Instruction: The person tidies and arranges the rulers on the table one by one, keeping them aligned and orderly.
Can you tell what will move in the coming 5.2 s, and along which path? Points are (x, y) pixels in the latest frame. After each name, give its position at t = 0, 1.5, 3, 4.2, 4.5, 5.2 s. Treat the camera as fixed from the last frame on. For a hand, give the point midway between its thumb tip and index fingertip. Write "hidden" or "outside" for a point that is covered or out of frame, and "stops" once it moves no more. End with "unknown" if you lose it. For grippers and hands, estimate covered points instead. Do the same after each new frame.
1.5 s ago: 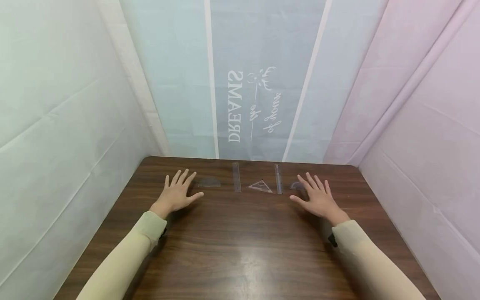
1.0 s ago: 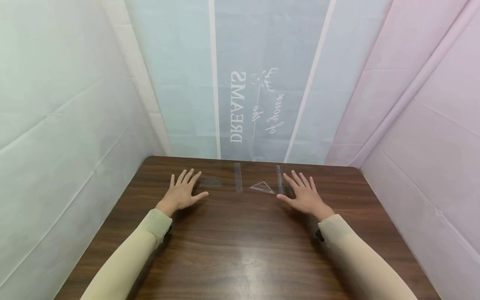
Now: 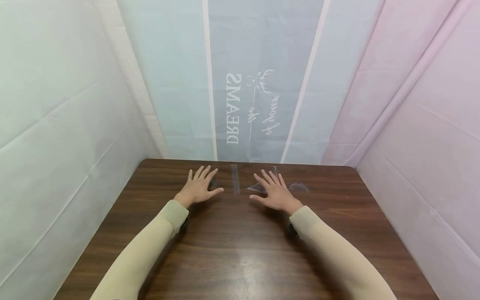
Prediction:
left hand: (222, 180) (237, 173) (235, 167) stops
right hand: (256, 186) (240, 186) stops

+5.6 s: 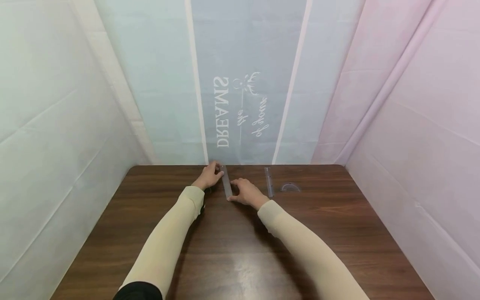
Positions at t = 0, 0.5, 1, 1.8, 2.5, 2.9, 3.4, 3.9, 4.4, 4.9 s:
clear straight ruler: (227, 182) (225, 180) (224, 186) (222, 201) (217, 215) (210, 220) (201, 225) (193, 227) (191, 230) (188, 232)
left hand: (224, 170) (223, 166) (221, 170) (221, 184) (214, 199) (209, 205) (200, 210) (194, 213) (191, 216) (190, 218)
right hand: (232, 192) (230, 191) (230, 197) (229, 216) (225, 231) (218, 237) (207, 244) (200, 246) (197, 251) (193, 252)

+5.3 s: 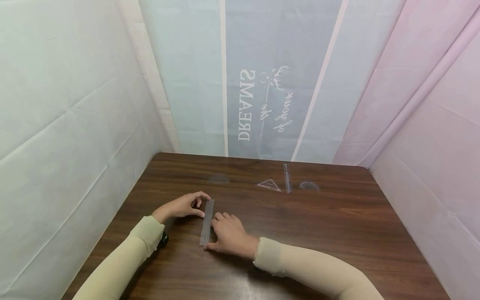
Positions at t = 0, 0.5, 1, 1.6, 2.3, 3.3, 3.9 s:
clear straight ruler: (207, 222) (208, 220) (211, 221) (214, 228) (215, 229) (220, 238) (220, 238)
left hand: (209, 209) (209, 209) (209, 210) (210, 211) (210, 211) (210, 206) (222, 196)
right hand: (211, 240) (210, 240) (211, 241) (211, 243) (212, 243) (214, 242) (231, 229)

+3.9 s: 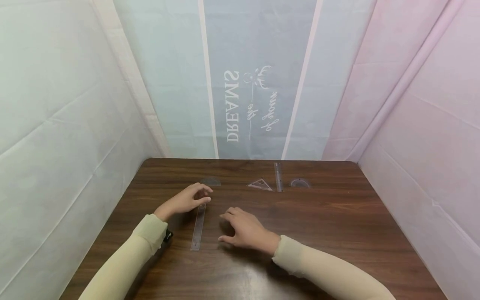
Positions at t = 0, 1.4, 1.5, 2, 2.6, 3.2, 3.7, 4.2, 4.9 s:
left hand: (213, 198) (255, 183) (256, 181) (265, 177) (272, 175) (274, 175) (274, 174) (275, 171) (277, 169)
right hand: (222, 230) (272, 201) (276, 199) (284, 191) stops

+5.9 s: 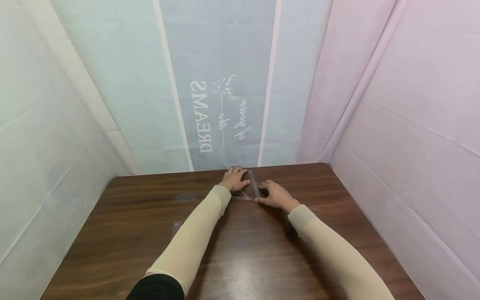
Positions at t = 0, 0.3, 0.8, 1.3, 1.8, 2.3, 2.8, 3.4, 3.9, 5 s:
bluish clear straight ruler: (254, 185) (253, 185) (253, 184) (253, 184) (253, 184) (252, 183) (250, 184) (240, 188) (233, 194) (216, 216)
left hand: (252, 176) (252, 175) (251, 175) (251, 175) (250, 174) (249, 173) (249, 170) (240, 174) (233, 179) (217, 199)
right hand: (261, 194) (261, 194) (262, 194) (262, 195) (262, 195) (262, 195) (258, 195) (248, 200) (240, 208) (224, 231)

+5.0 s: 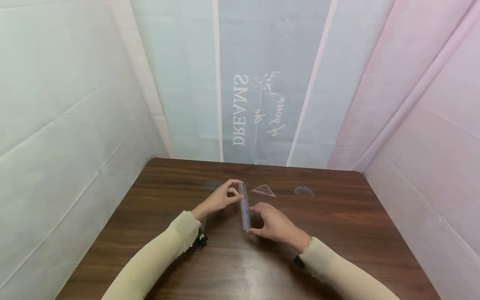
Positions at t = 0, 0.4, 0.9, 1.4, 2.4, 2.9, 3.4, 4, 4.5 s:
bluish clear straight ruler: (245, 207) (238, 213) (226, 218) (219, 225) (213, 225) stops
left hand: (247, 191) (238, 198) (226, 203) (220, 211) (216, 213) stops
right hand: (251, 222) (245, 229) (233, 234) (226, 241) (217, 245) stops

